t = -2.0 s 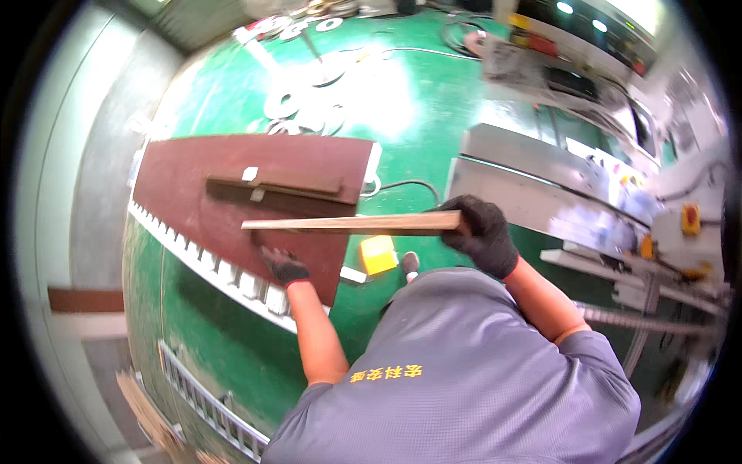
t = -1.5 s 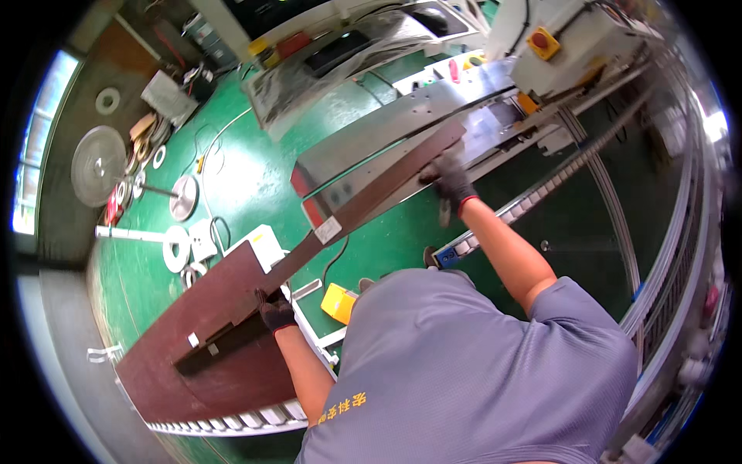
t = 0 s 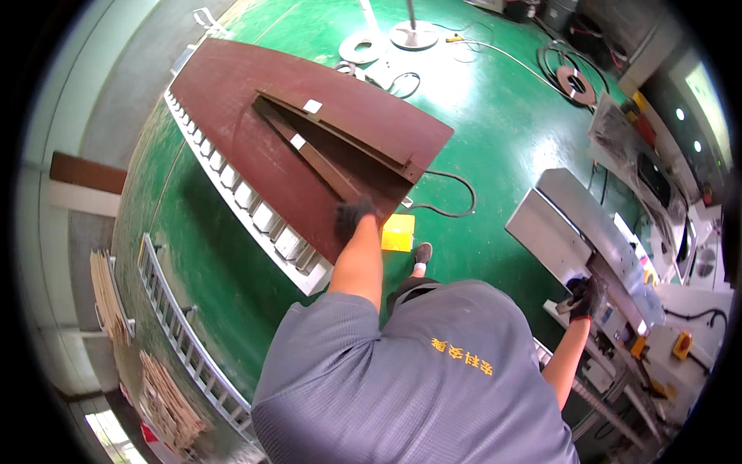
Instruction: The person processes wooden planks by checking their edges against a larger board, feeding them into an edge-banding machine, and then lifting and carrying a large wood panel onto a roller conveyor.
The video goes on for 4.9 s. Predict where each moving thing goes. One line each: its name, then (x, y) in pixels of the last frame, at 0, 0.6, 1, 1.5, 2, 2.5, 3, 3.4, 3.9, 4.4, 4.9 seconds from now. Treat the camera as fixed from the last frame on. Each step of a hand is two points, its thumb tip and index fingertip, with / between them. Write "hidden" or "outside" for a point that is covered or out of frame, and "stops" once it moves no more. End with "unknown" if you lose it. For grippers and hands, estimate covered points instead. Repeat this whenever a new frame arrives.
narrow brown wooden plank: (306, 150) (240, 197) (286, 271) (348, 246) (442, 242) (523, 243) (527, 240) (536, 233) (576, 242) (578, 252) (609, 276)
flat metal scraper: (567, 305) (504, 256) (308, 279) (377, 242) (533, 295) (574, 308) (575, 319) (564, 322) (551, 280) (564, 288) (575, 296)
left hand: (362, 200)/(339, 212) (255, 270)/(249, 275) (305, 275)/(267, 270) (377, 249)/(354, 230) (336, 194)/(349, 196) (330, 141)/(344, 137) (349, 113)/(357, 114) (393, 116)/(397, 118) (476, 152)/(481, 152) (401, 166)/(385, 160) (388, 152)/(367, 159)
right hand: (595, 271)/(592, 277) (493, 214)/(489, 191) (310, 277)/(262, 249) (357, 253)/(329, 207) (586, 282)/(576, 260) (616, 316)/(618, 304) (616, 325)/(607, 319) (601, 310)/(600, 313) (586, 258)/(595, 274) (615, 304)/(607, 300) (605, 273)/(598, 278)

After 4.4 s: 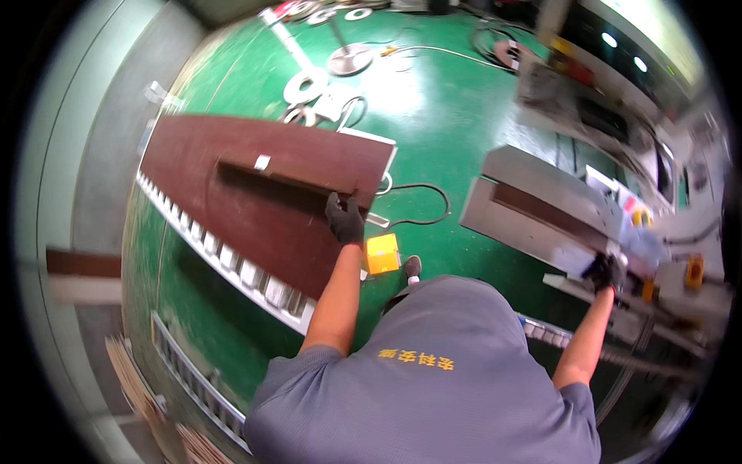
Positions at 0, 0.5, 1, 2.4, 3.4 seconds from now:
narrow brown wooden plank: (556, 220) (598, 232) hidden hidden hidden
narrow brown wooden plank: (282, 180) (274, 177) (265, 231) (282, 301) (493, 225)
flat metal scraper: (552, 261) (567, 265) (542, 275) (308, 261) (554, 278)
left hand: (356, 192)/(342, 191) (347, 181)/(330, 193) (339, 261)/(326, 257) (316, 276)/(286, 269) (322, 174)/(331, 174)
right hand: (615, 258)/(605, 258) (591, 232)/(586, 239) (551, 230)/(550, 216) (298, 277)/(267, 241) (585, 257)/(583, 257)

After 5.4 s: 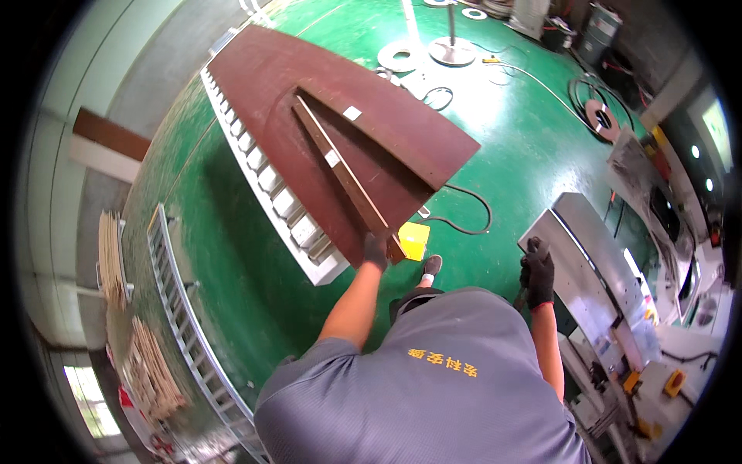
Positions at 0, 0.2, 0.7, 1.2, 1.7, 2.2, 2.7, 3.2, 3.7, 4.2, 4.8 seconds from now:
narrow brown wooden plank: (341, 169) (327, 198) (267, 236) (400, 343) (506, 317) (496, 265) (556, 282) (588, 269) (593, 286) (605, 315) (619, 328)
narrow brown wooden plank: hidden hidden hidden hidden hidden hidden hidden hidden hidden (363, 133) (343, 159)
flat metal scraper: (522, 295) (505, 279) (361, 209) (404, 228) (515, 306) (552, 332) (568, 344) (574, 348) (579, 352) (584, 355) (541, 297)
left hand: (390, 227)/(388, 227) (374, 278)/(372, 274) (287, 230)/(276, 216) (393, 231)/(377, 207) (457, 255)/(471, 220) (356, 188)/(368, 185) (383, 127)/(393, 130) (467, 145)/(468, 149) (430, 158)/(421, 150) (393, 173)/(385, 157) (390, 216)/(387, 217)
right hand: (530, 256)/(532, 241) (497, 240)/(496, 223) (375, 222)/(346, 186) (378, 236)/(362, 188) (432, 239)/(442, 178) (593, 319)/(600, 299) (601, 344)/(599, 345) (578, 282)/(591, 299) (600, 314)/(595, 316) (615, 330)/(610, 336) (563, 255)/(567, 248)

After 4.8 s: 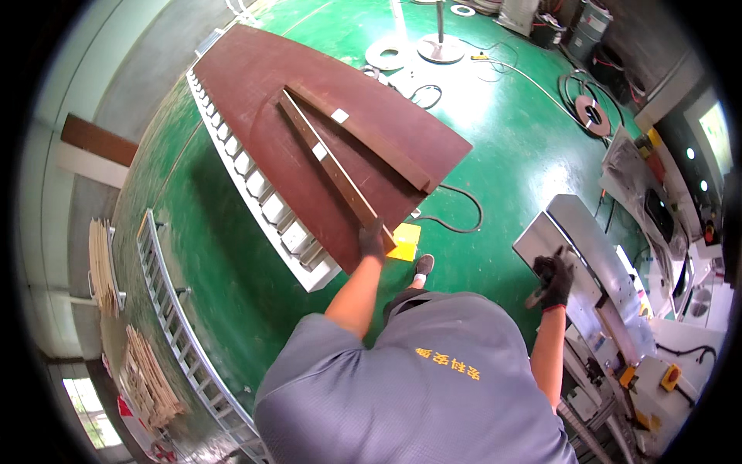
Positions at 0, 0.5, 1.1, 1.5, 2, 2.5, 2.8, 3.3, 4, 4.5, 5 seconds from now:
narrow brown wooden plank: (329, 165) (258, 204) (347, 298) (384, 276) (397, 272) (411, 281) (419, 243) (458, 250) (527, 260) (575, 269) (589, 297)
flat metal scraper: (536, 297) (466, 267) (382, 273) (406, 250) (419, 245) (436, 258) (504, 248) (535, 315) (548, 348) (545, 300) (564, 322)
left hand: (380, 222)/(377, 222) (275, 294)/(258, 288) (375, 276)/(360, 264) (400, 258)/(391, 241) (421, 255)/(411, 237) (434, 272)/(428, 251) (417, 269)/(401, 218) (318, 159)/(334, 150) (397, 133)/(399, 136) (490, 171)/(496, 172) (381, 166)/(371, 175)
right hand: (557, 255)/(560, 247) (441, 233)/(432, 210) (357, 284)/(337, 235) (404, 271)/(387, 239) (401, 261)/(388, 218) (413, 270)/(399, 220) (469, 279)/(480, 240) (621, 359)/(625, 335) (582, 336)/(581, 335) (579, 282)/(578, 278) (608, 324)/(601, 325)

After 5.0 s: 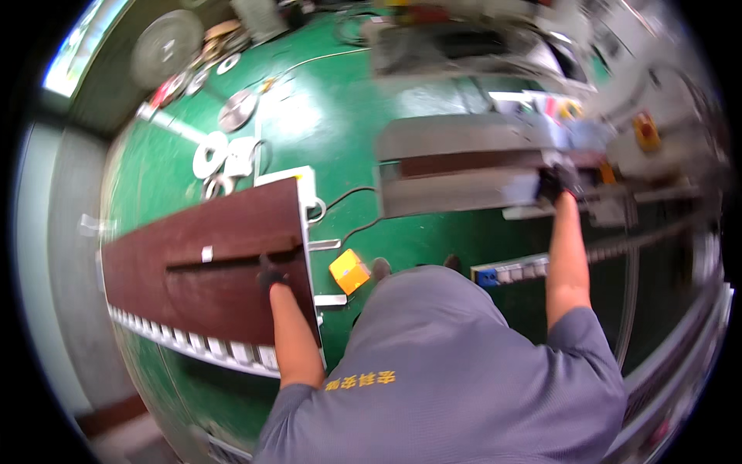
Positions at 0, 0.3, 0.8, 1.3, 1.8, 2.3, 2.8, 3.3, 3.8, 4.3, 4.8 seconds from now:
narrow brown wooden plank: (510, 160) (527, 156) (547, 163) hidden hidden hidden hidden hidden hidden hidden hidden
narrow brown wooden plank: (230, 248) (221, 254) (229, 271) (210, 343) (227, 414) (243, 375) (311, 293) (404, 222) (451, 171) (503, 162) (542, 160)
flat metal scraper: (509, 202) (529, 200) (489, 202) (394, 251) (232, 392) (243, 350) (420, 284) (507, 207) (463, 231) (518, 204) (485, 219)
left hand: (261, 253)/(265, 262) (281, 232)/(274, 256) (301, 294)/(311, 303) (272, 373)/(269, 378) (231, 400)/(204, 416) (245, 359)/(214, 371) (245, 320)/(242, 298) (219, 280)/(224, 269) (285, 184)/(290, 179) (283, 220)/(260, 224) (304, 222)/(292, 224)
right hand: (549, 161)/(544, 167) (539, 158)/(531, 164) (487, 160)/(488, 168) (343, 225)/(327, 211) (240, 395)/(190, 400) (246, 360)/(198, 358) (396, 233)/(372, 208) (554, 166)/(545, 152) (465, 187)/(492, 177) (526, 166)/(522, 171) (559, 160)/(545, 164)

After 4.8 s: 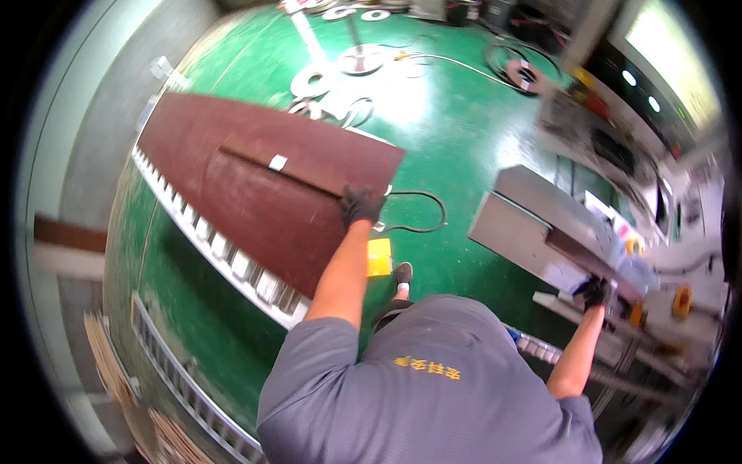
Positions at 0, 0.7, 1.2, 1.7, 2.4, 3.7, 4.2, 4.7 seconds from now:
narrow brown wooden plank: (294, 172) (245, 248) (250, 311) (300, 303) (460, 268) (526, 250) (391, 258) (351, 302)
flat metal scraper: (530, 285) (476, 277) (282, 291) (334, 262) hidden (565, 277) (471, 258) (342, 221)
left hand: (380, 197)/(367, 191) (296, 322)/(292, 323) (269, 290)/(241, 288) (331, 269)/(302, 263) (303, 202)/(314, 192) (297, 196)/(302, 186) (272, 197)/(271, 187) (365, 272)/(336, 271)
right hand: (603, 273)/(591, 270) (467, 231)/(465, 211) (289, 292)/(241, 265) (318, 269)/(278, 233) (593, 278)/(583, 261) (621, 273)/(617, 259) (454, 283)/(433, 270) (338, 249)/(310, 217)

